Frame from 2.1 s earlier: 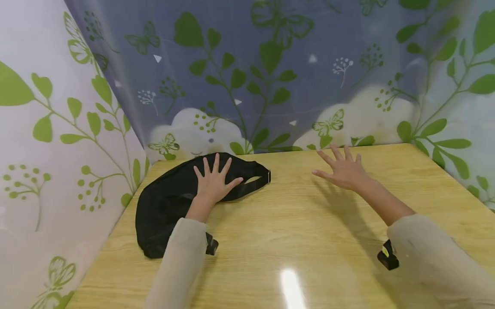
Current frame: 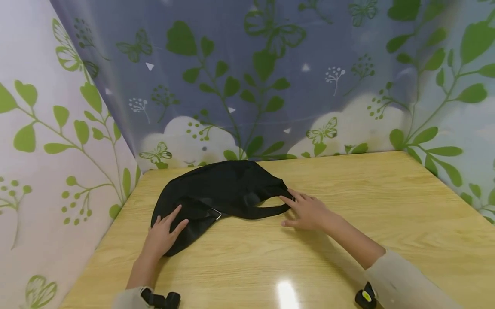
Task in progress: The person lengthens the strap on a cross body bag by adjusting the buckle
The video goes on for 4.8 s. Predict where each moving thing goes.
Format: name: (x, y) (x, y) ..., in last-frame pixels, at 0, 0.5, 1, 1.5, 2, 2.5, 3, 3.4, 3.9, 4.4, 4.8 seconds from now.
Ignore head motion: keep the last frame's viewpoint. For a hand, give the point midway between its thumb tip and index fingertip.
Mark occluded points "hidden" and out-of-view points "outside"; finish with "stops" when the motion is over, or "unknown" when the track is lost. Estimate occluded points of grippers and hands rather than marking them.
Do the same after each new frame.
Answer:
black crossbody bag: (214, 196) (215, 194) (225, 193) (255, 190) (256, 190) (257, 190) (256, 190) (256, 190) (261, 190) stops
left hand: (187, 210) (180, 210) (189, 209) (211, 197) (214, 196) (215, 196) (215, 197) (216, 197) (218, 194) (233, 196) (315, 225)
right hand: (279, 206) (270, 193) (277, 197) (300, 200) (306, 195) (306, 196) unknown

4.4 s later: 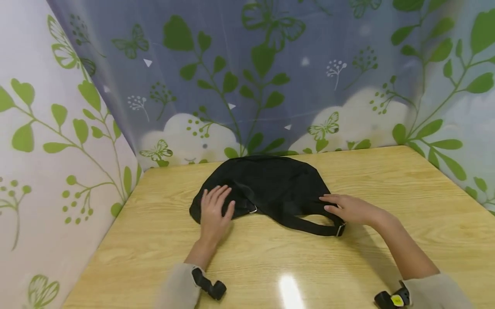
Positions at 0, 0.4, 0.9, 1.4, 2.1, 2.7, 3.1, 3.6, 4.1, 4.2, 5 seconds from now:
left hand: (235, 194) (318, 221) (305, 214) (293, 207) (288, 200) (295, 202) stops
right hand: (318, 201) (318, 200) (317, 199) (303, 201) (298, 204) (298, 208) stops

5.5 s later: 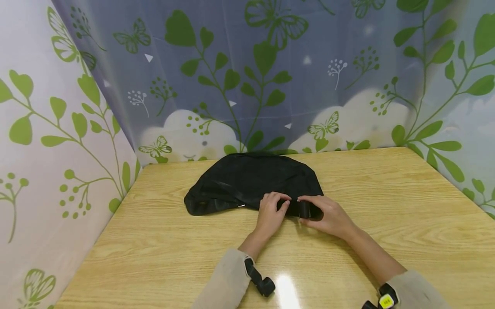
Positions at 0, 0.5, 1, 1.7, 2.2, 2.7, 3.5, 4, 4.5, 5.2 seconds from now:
left hand: (288, 198) (290, 203) (294, 207) (294, 208) (296, 211) (299, 209) (301, 208) (301, 208) (298, 207) (294, 206)

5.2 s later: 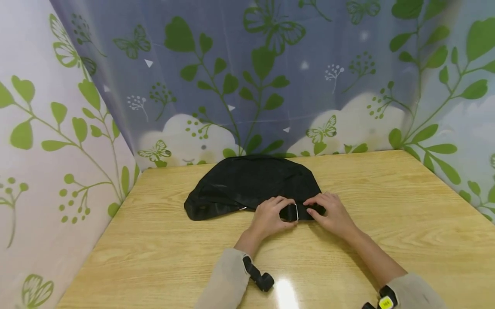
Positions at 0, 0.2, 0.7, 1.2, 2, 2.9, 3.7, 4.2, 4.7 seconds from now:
left hand: (294, 210) (294, 210) (291, 206) (294, 209) (292, 208) (287, 200) (283, 201) (288, 203) (285, 200)

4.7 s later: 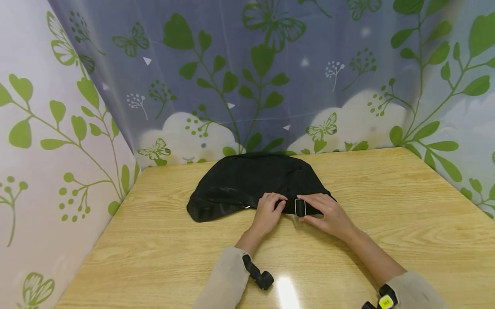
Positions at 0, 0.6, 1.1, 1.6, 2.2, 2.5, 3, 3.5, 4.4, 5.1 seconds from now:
left hand: (285, 198) (287, 198) (287, 200) (286, 200) (294, 209) stops
right hand: (298, 207) (297, 208) (297, 207) (298, 206) (298, 207) (298, 207) (298, 206) (302, 203) (308, 199) (304, 204)

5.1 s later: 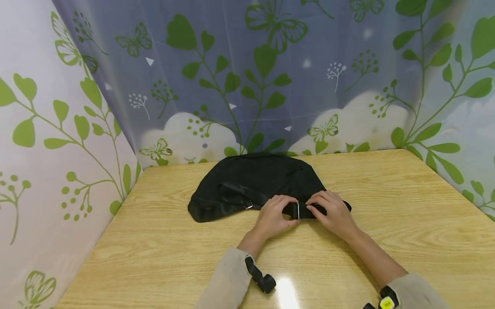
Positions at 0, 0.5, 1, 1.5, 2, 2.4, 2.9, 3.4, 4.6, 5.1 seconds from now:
left hand: (296, 208) (296, 205) (293, 206) (294, 205) (286, 198) (289, 200) stops

